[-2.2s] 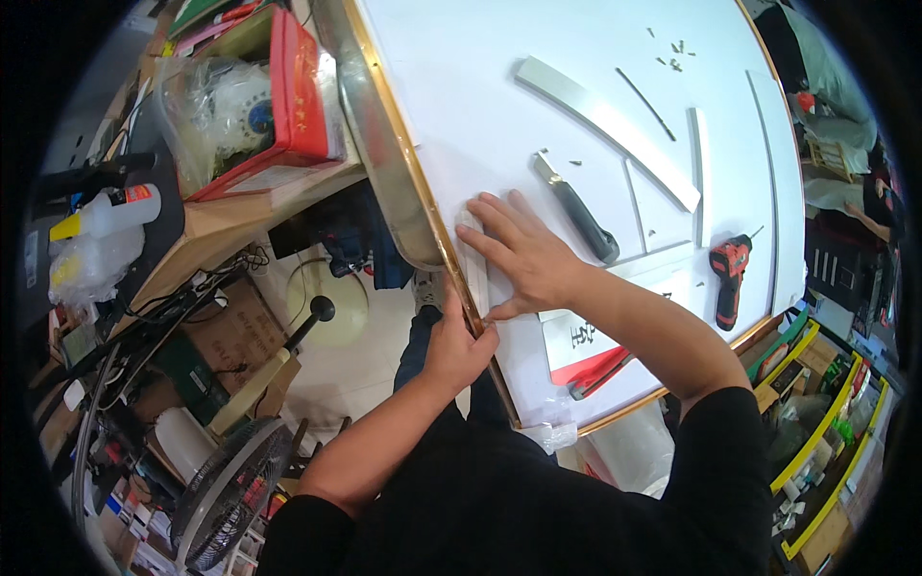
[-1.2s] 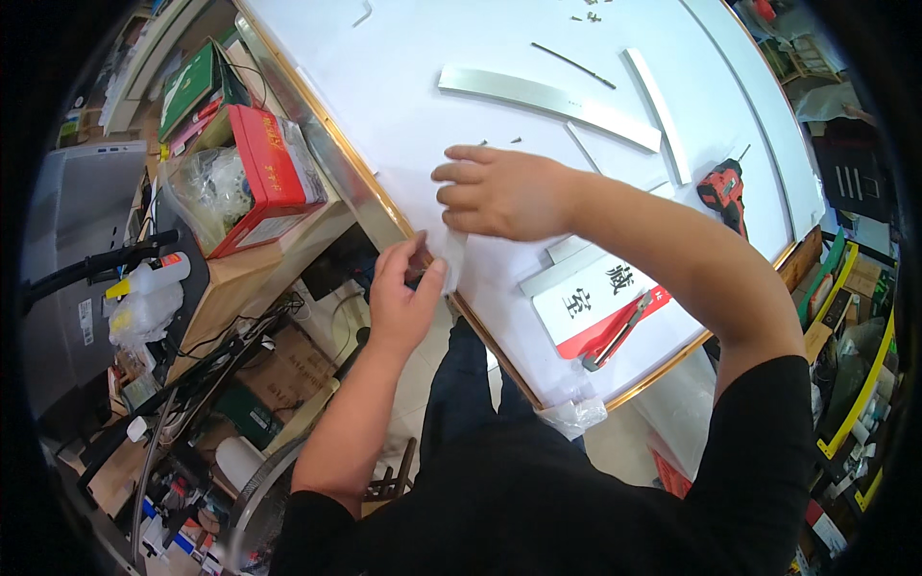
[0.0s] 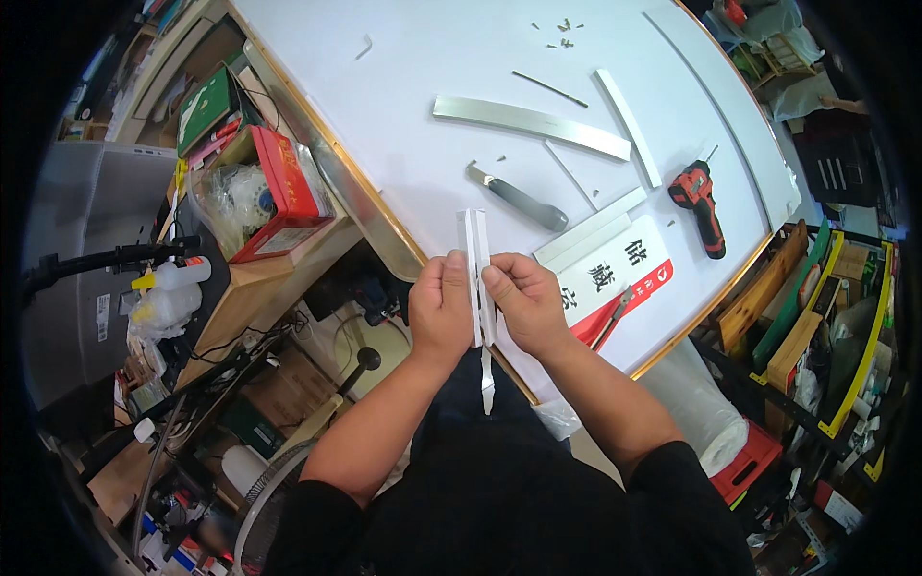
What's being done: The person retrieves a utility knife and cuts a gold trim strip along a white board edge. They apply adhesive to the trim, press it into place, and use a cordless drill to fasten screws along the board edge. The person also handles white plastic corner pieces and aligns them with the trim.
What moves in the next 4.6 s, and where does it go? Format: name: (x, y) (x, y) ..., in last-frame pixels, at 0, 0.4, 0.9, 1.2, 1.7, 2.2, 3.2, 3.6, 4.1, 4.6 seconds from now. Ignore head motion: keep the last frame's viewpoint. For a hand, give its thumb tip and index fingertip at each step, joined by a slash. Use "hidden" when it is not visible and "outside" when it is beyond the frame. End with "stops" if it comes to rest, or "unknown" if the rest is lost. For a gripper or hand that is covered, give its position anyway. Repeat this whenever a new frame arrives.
white plastic strip: (471, 276) (456, 277) (457, 265) (469, 255) (451, 257) (445, 250) (420, 248) (423, 255) hidden hidden
white plastic strip: (484, 276) (496, 260) (520, 261) (486, 263) (532, 241) (509, 219) stops
left hand: (455, 255)/(471, 273) (436, 253)/(461, 276) (470, 256)/(467, 258) (451, 241)/(480, 241) (429, 242)/(457, 241) (418, 254)/(431, 242) (389, 237)/(403, 221) (397, 243)/(410, 231) (401, 241)/(407, 236) (396, 248)/(409, 233)
right hand: (483, 271)/(474, 268) (496, 254)/(486, 256) (523, 252)/(514, 257) (496, 289)/(493, 279) (530, 255)/(536, 237) (454, 274)/(458, 263) (443, 276)/(442, 266) (443, 277)/(438, 268) (428, 287)/(437, 272) (429, 285)/(438, 270)

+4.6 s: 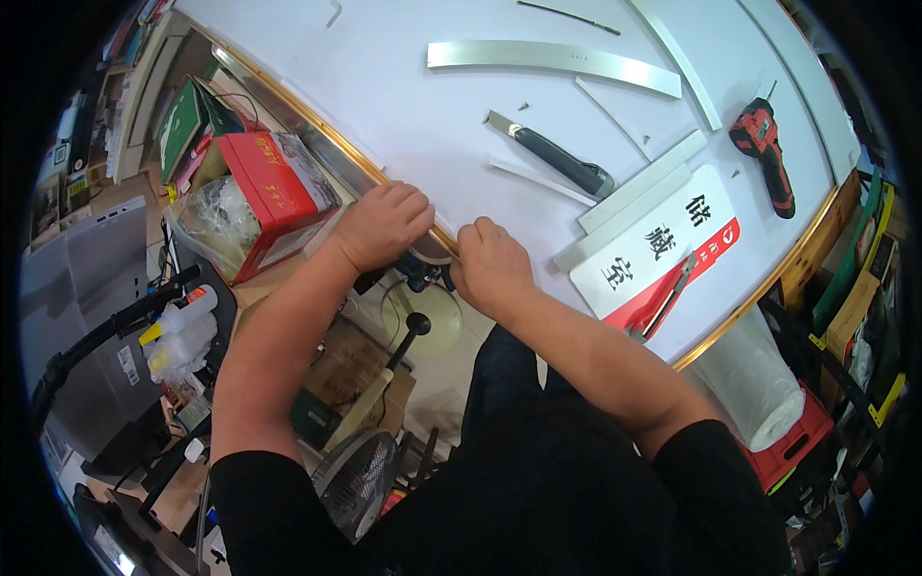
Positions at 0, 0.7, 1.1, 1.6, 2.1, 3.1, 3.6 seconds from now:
left hand: (415, 227)/(428, 208) (421, 228)/(420, 222) (420, 223)/(421, 218) (427, 221)/(431, 218) (424, 223)/(425, 217) (416, 214)/(423, 200) (459, 247)/(442, 258)
right hand: (460, 262)/(468, 246) (460, 257)/(468, 246) (463, 268)/(477, 254) (469, 262)/(476, 257) (467, 261)/(474, 258) (465, 276)/(484, 264) (531, 364)/(541, 354)

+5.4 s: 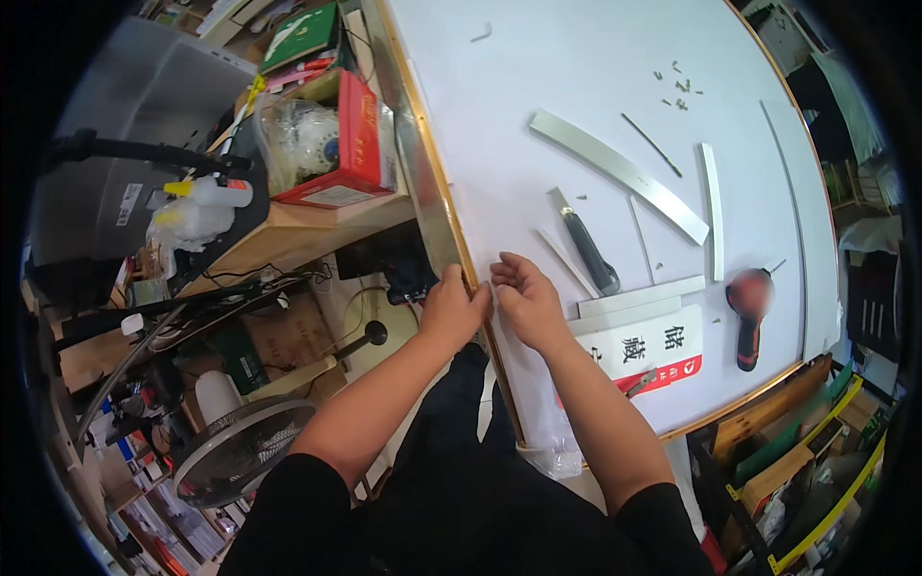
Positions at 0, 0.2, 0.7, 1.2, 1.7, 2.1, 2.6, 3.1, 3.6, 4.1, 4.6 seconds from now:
dark gray utility knife: (586, 245) (586, 245) (586, 245) (586, 245) (586, 245) (586, 245) (581, 231) (511, 345) (502, 340) (506, 346) (515, 352)
left hand: (482, 284)/(464, 280) (480, 287)/(462, 283) (453, 225)/(435, 223) (446, 216)/(430, 223) (468, 274)/(444, 262) (474, 270)/(445, 262) (476, 271)/(462, 266) (472, 272)/(459, 267) (467, 270)/(455, 268) (465, 271)/(450, 263) (464, 270)/(448, 263)
right hand: (498, 288)/(500, 256) (496, 288)/(494, 257) (491, 291)/(488, 256) (497, 280)/(485, 255) (481, 325)/(478, 312) (484, 332)/(476, 305) (586, 249)/(593, 227) (502, 362)/(516, 339) (494, 359)/(503, 338) (497, 365)/(503, 346) (503, 372)/(512, 349)

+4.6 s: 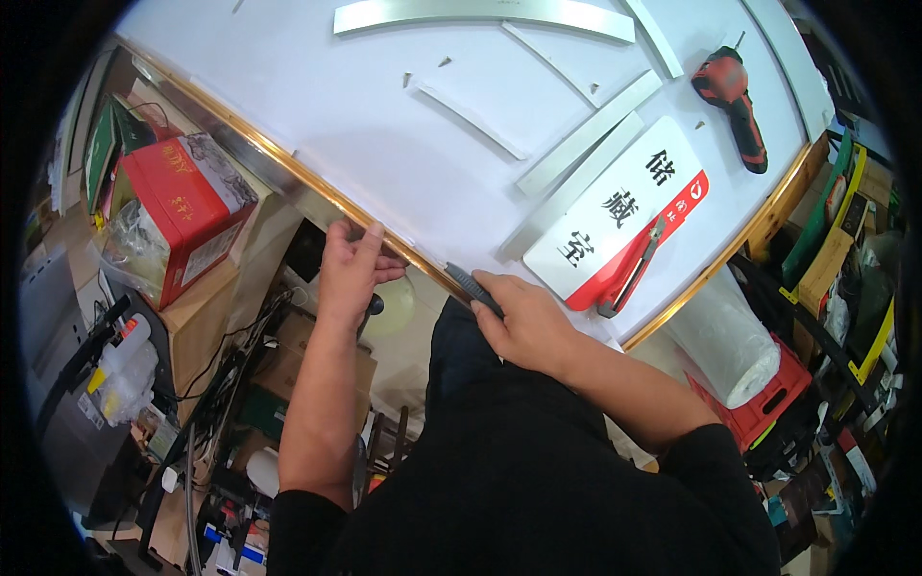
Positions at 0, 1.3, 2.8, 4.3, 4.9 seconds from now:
dark gray utility knife: (471, 287) (552, 64) (564, 75) stops
translucent glue bottle: (125, 347) (125, 347) (151, 351) (547, 350) (468, 286)
yellow bottle cap: (95, 382) (95, 382) (131, 362) hidden (573, 103)
left hand: (375, 222)/(361, 221) (455, 278)/(442, 266) (165, 301)/(172, 295) (524, 358)/(538, 315) (490, 293)/(474, 249)
right hand: (478, 306)/(475, 274) (570, 94)/(569, 57) (400, 370)/(398, 324) (559, 372)/(562, 359) (566, 108)/(566, 96)

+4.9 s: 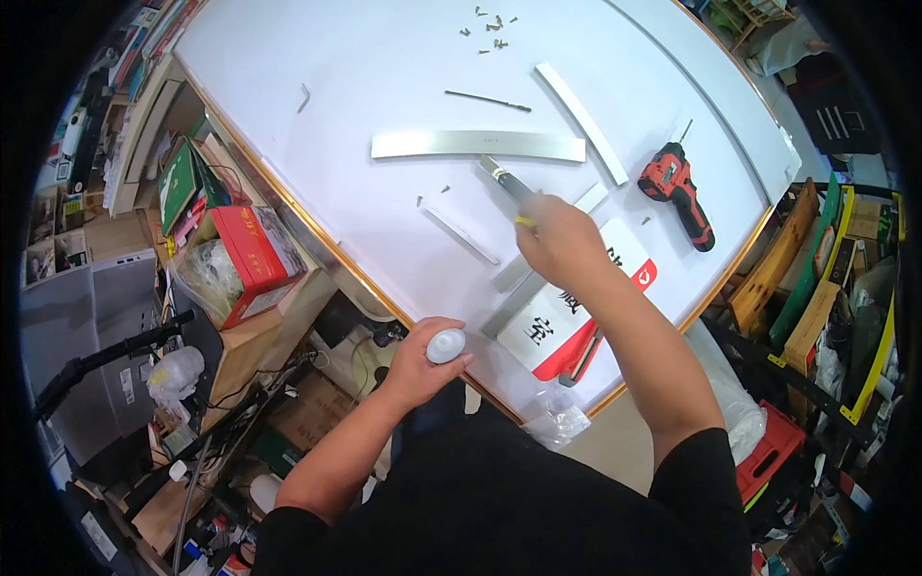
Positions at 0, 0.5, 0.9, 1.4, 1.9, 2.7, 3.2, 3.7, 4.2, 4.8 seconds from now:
translucent glue bottle: (445, 347) (418, 314) (438, 269) (426, 260) (403, 257) (385, 241) (386, 241) (380, 239) (435, 270) (432, 283)
yellow bottle cap: (524, 222) (495, 215) stops
left hand: (469, 359)/(459, 327) (436, 306)/(429, 291) (387, 301)/(370, 300) (394, 297)/(384, 301) (393, 298)/(386, 300) (394, 300)/(387, 304) (394, 300)/(387, 304) (394, 300)/(386, 303) (389, 298)/(383, 302) (386, 296)/(385, 298)
right hand: (524, 224)/(526, 214) (438, 353)/(432, 292) (445, 299)/(450, 260) (430, 276)/(437, 256) (410, 274)/(415, 256) (391, 252)/(401, 227) (393, 252)/(403, 227) (386, 248)/(397, 222) (442, 287)/(450, 262) (437, 296)/(445, 275)

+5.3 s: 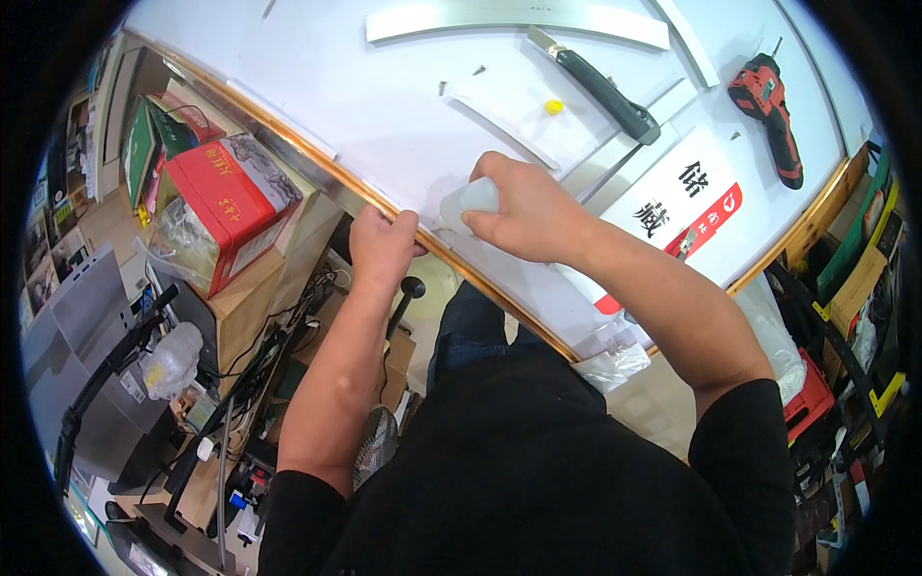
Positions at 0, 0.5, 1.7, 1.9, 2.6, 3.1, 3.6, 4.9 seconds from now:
translucent glue bottle: (470, 204) (476, 209) (462, 193) (461, 180) (443, 182) (441, 168) (427, 169) (396, 141)
right hand: (472, 215)/(481, 184) (477, 222)/(487, 188) (462, 207)/(473, 172) (462, 191)/(472, 155) (449, 192)/(457, 161) (444, 182)/(458, 151) (433, 180)/(443, 148) (401, 145)/(409, 113)

